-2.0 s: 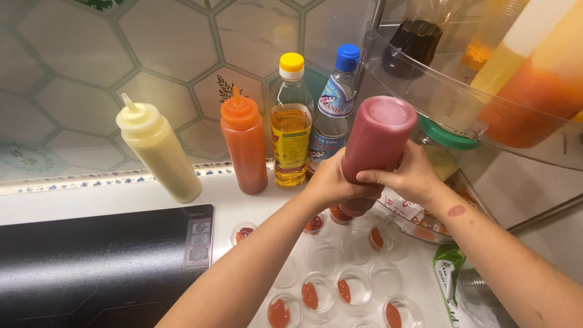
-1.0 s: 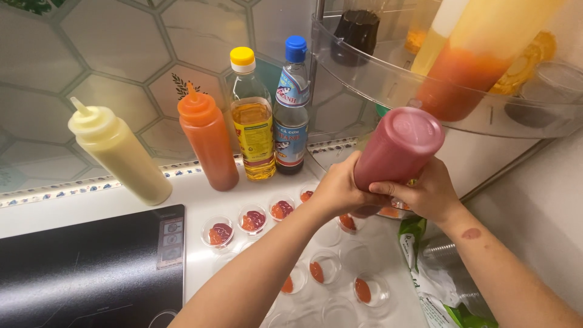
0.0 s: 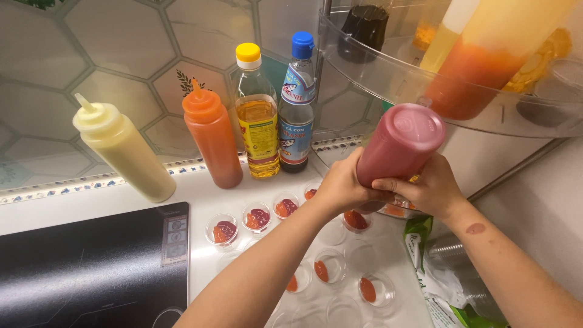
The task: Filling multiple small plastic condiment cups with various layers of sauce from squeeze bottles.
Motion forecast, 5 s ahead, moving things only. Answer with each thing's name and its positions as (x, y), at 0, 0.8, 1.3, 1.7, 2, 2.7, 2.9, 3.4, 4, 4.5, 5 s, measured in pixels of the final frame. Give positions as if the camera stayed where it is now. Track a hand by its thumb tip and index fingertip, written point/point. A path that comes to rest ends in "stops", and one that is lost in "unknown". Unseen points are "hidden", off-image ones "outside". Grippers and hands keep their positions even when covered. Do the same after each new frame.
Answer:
dark red ketchup squeeze bottle: (395, 155) (407, 171) (361, 223) (360, 222) (361, 222) (354, 213) (355, 215) (431, 205) (445, 247) (441, 249) (435, 246)
left hand: (394, 201)/(378, 157) (395, 240)/(376, 177) (360, 282)/(350, 224) (363, 283)/(353, 220) (365, 283)/(354, 221) (353, 270)/(342, 213) (356, 274)/(343, 217) (417, 286)/(390, 205) (436, 309)/(415, 242) (442, 317)/(419, 244) (426, 304)/(408, 235)
right hand: (377, 187)/(383, 160) (385, 215)/(387, 180) (350, 257)/(351, 218) (349, 257)/(352, 216) (350, 255)/(352, 214) (341, 251)/(346, 214) (343, 254)/(347, 215) (409, 251)/(412, 209) (427, 282)/(431, 237) (425, 285)/(429, 242) (414, 283)/(423, 236)

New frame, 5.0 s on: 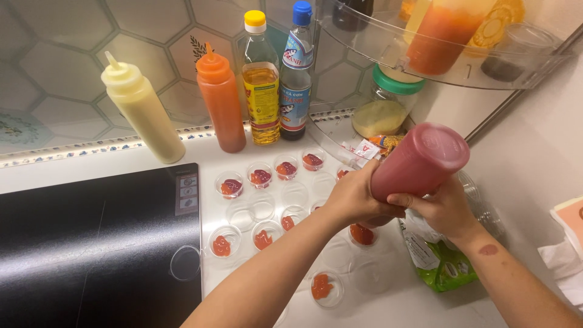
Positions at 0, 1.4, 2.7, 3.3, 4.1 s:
dark red ketchup squeeze bottle: (410, 171) (313, 161) (305, 151) (290, 146) (270, 166)
left hand: (403, 218)/(389, 169) (311, 210)/(305, 168) (304, 196)/(296, 158) (285, 206)/(276, 158) (272, 215)/(265, 173)
right hand: (393, 201)/(401, 164) (304, 190)/(307, 160) (295, 182)/(298, 151) (280, 180)/(278, 149) (264, 196)/(266, 163)

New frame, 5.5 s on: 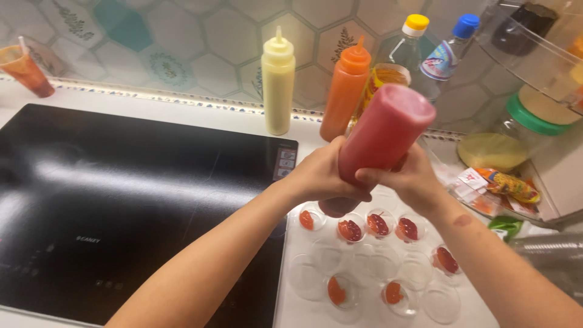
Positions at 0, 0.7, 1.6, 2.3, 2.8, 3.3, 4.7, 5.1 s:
dark red ketchup squeeze bottle: (377, 146) (353, 161) (344, 149) (413, 176) (392, 239) (395, 238) (398, 235) (447, 220)
left hand: (366, 200)/(360, 151) (351, 206)/(346, 167) (342, 192)/(337, 153) (396, 244)/(386, 181) (391, 308)/(381, 245) (393, 300)/(383, 242) (395, 299)/(384, 240) (428, 292)/(420, 216)
right hand: (363, 174)/(368, 136) (342, 188)/(346, 152) (331, 178)/(338, 143) (396, 210)/(395, 171) (382, 273)/(382, 233) (382, 271)/(384, 231) (386, 270)/(387, 229) (428, 252)/(427, 205)

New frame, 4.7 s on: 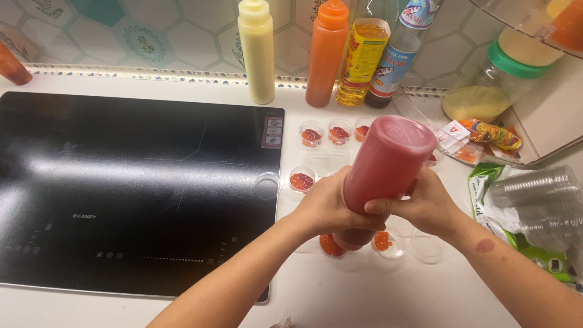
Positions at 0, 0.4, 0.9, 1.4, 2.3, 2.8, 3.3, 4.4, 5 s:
dark red ketchup squeeze bottle: (381, 175) (429, 150) (494, 199) (526, 222) (535, 209) (528, 202) outside (303, 39) (295, 38)
left hand: (380, 230)/(369, 182) (408, 216)/(400, 154) (447, 256)/(444, 205) (467, 273)/(472, 223) (475, 261)/(477, 214) (471, 259)/(469, 208) (419, 111)/(427, 109) (313, 70)/(288, 50) (278, 52)/(242, 36)
right hand: (371, 207)/(371, 172) (408, 182)/(405, 142) (454, 229)/(463, 201) (474, 249)/(490, 222) (479, 240)/(500, 210) (475, 235)/(492, 203) outside/(573, 95) (365, 108)/(349, 119) (340, 125)/(331, 139)

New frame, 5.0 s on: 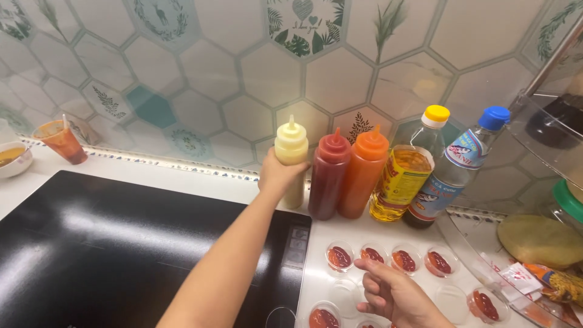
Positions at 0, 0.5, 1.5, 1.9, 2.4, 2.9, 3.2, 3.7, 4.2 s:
pale yellow mayonnaise squeeze bottle: (291, 162) (255, 202) (368, 201) (360, 201) (349, 196) (338, 201) (344, 199) (365, 203) (379, 197)
left hand: (307, 162)/(274, 143) (266, 200)/(250, 187) (368, 258)/(369, 210) (362, 243)/(356, 213) (358, 243)/(348, 195) (349, 248)/(341, 207) (351, 240)/(344, 206) (324, 200)/(324, 174) (372, 253)/(358, 208)
right hand: (367, 257)/(356, 267) (362, 268)/(338, 279) (346, 226)/(356, 186) (343, 215)/(350, 189) (329, 214)/(341, 173) (320, 223)/(326, 186) (325, 218)/(329, 189) (351, 203)/(370, 164) (354, 218)/(366, 186)

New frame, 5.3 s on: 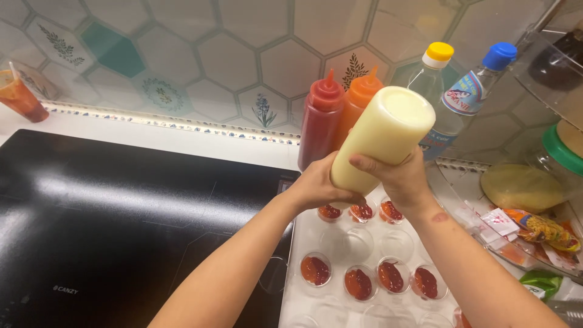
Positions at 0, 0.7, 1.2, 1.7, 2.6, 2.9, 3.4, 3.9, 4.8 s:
pale yellow mayonnaise squeeze bottle: (377, 146) (383, 135) (366, 147) (362, 149) (424, 144) (426, 155) (472, 141) (480, 160) (528, 167)
left hand: (360, 204)/(358, 156) (332, 161)/(325, 132) (357, 199)/(352, 158) (355, 196)/(351, 156) (405, 196)/(393, 158) (407, 201)/(399, 165) (439, 194)/(427, 154) (454, 207)/(440, 173) (494, 214)/(481, 176)
right hand: (353, 159)/(360, 133) (363, 145)/(381, 116) (344, 159)/(350, 135) (339, 161)/(347, 138) (408, 161)/(415, 135) (408, 172)/(418, 150) (453, 156)/(460, 136) (458, 177)/(470, 157) (507, 184)/(522, 160)

